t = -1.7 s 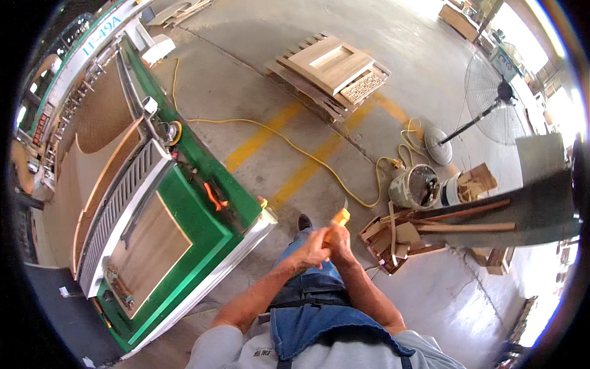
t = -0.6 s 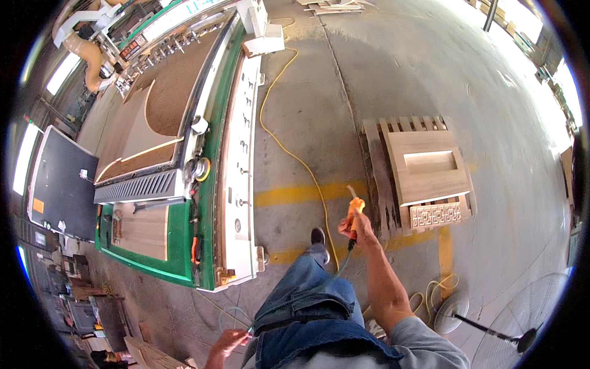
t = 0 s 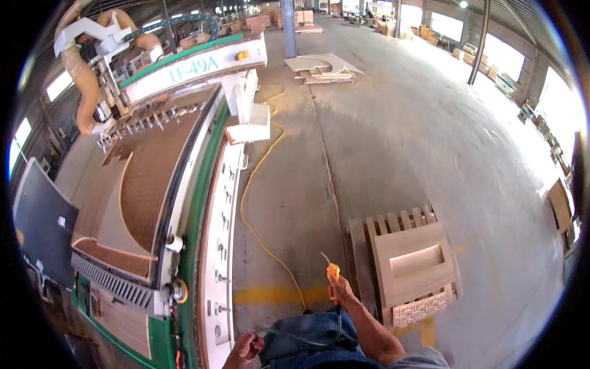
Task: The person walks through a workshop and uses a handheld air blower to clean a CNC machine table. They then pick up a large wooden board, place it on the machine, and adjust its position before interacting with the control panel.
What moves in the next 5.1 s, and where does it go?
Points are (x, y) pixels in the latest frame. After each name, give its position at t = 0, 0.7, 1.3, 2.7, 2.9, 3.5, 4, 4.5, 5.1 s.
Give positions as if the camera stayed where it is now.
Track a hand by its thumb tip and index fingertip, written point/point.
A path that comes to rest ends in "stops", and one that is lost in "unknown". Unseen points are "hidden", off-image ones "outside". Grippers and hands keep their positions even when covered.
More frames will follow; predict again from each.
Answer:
orange air blow gun: (333, 273) (359, 198) (374, 141) (424, 124) (448, 141) (430, 101) (417, 90) (401, 90) (390, 81)
blue-green air hose: (281, 333) (329, 207) (354, 139) (415, 119) (419, 124) (429, 109) (420, 100) (410, 98) (396, 83)
left hand: (250, 332)/(257, 338) (310, 184)/(313, 192) (345, 124)/(344, 130) (410, 104)/(409, 107) (413, 103)/(413, 107) (421, 99)/(420, 104) (411, 95)/(411, 98) (403, 95)/(404, 98) (387, 75)/(390, 78)
right hand: (332, 275)/(330, 280) (364, 197)/(357, 205) (377, 140)/(374, 147) (428, 122)/(424, 127) (450, 138)/(445, 142) (431, 100)/(429, 103) (417, 88)/(416, 91) (401, 89)/(401, 92) (389, 79)/(389, 82)

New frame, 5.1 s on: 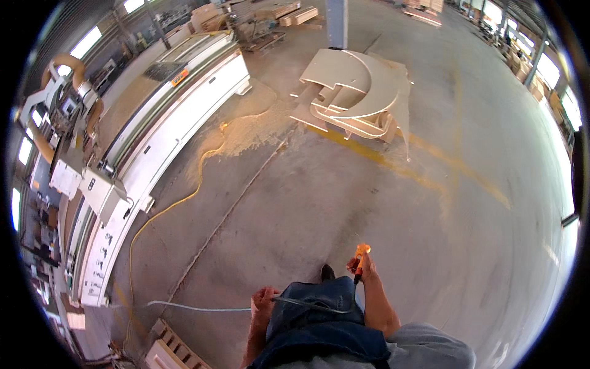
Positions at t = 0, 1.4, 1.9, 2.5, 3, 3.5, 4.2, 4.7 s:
orange air blow gun: (361, 254) (202, 203) (212, 165) (139, 128) (156, 101) (141, 106) (195, 84) (211, 68)
blue-green air hose: (300, 304) (230, 271) (217, 231) (187, 160) (168, 156) (170, 132) (195, 119) (196, 110)
left hand: (267, 287)/(274, 293) (203, 272)/(214, 275) (196, 239)/(202, 241) (187, 192)/(193, 194) (167, 179)/(173, 181) (169, 150)/(172, 153) (181, 132)/(184, 135) (183, 124)/(186, 127)
right hand: (363, 247)/(354, 254) (203, 208)/(204, 200) (212, 168)/(215, 163) (143, 129)/(142, 125) (156, 105)/(158, 100) (145, 106)/(145, 104) (194, 87)/(197, 84) (211, 71)/(213, 68)

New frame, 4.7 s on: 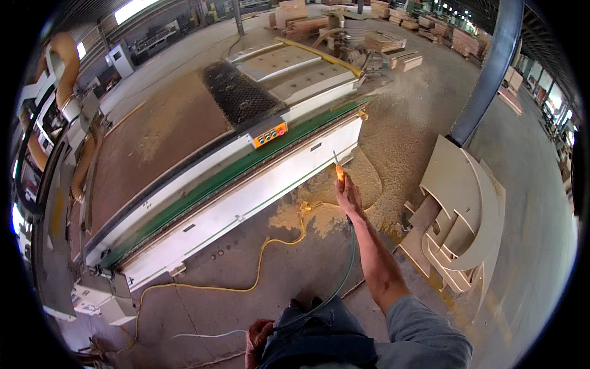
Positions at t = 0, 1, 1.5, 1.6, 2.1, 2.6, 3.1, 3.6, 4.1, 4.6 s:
orange air blow gun: (339, 173) (270, 97) (229, 131) (225, 132) (203, 155) (187, 147) (209, 118) (237, 110) (350, 177) (385, 285)
blue-green air hose: (304, 315) (319, 218) (327, 228) (325, 230) (311, 241) (268, 244) (254, 235) (269, 235) (339, 265) (347, 301)
left hand: (271, 324)/(274, 323) (306, 255)/(301, 254) (315, 262)/(306, 262) (315, 264)/(306, 264) (309, 279)/(302, 280) (275, 276)/(272, 277) (254, 265)/(253, 264) (265, 273)/(264, 272) (308, 279)/(305, 274) (338, 283)/(336, 281)
right hand: (337, 181)/(343, 174) (273, 102)/(273, 98) (235, 139)/(233, 129) (230, 140)/(230, 128) (210, 164)/(207, 149) (191, 154)/(191, 145) (209, 123)/(213, 118) (236, 116)/(241, 108) (361, 177)/(359, 188) (384, 281)/(381, 286)

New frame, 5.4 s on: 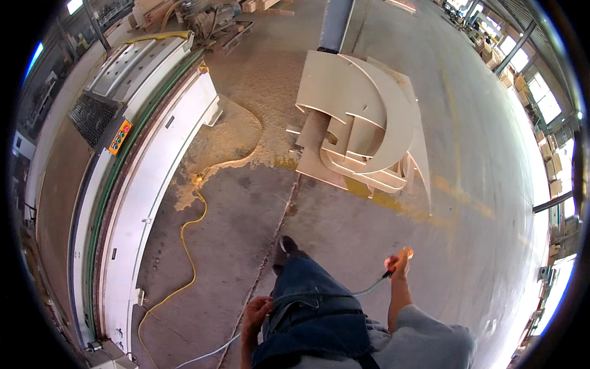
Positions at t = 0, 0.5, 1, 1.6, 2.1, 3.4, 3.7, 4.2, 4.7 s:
orange air blow gun: (401, 258) (399, 251) (362, 287) (308, 368) outside (208, 300) (212, 291) (212, 291) (150, 340)
blue-green air hose: (306, 294) (329, 313) (369, 347) outside outside outside outside outside outside
left hand: (270, 303)/(272, 300) (308, 331)/(305, 326) (344, 364)/(348, 359) outside outside outside outside outside outside
right hand: (406, 248)/(395, 255) (402, 241)/(395, 251) (360, 284)/(361, 294) outside outside (215, 306)/(211, 296) (217, 301)/(214, 287) (217, 300)/(211, 288) (163, 347)/(150, 337)

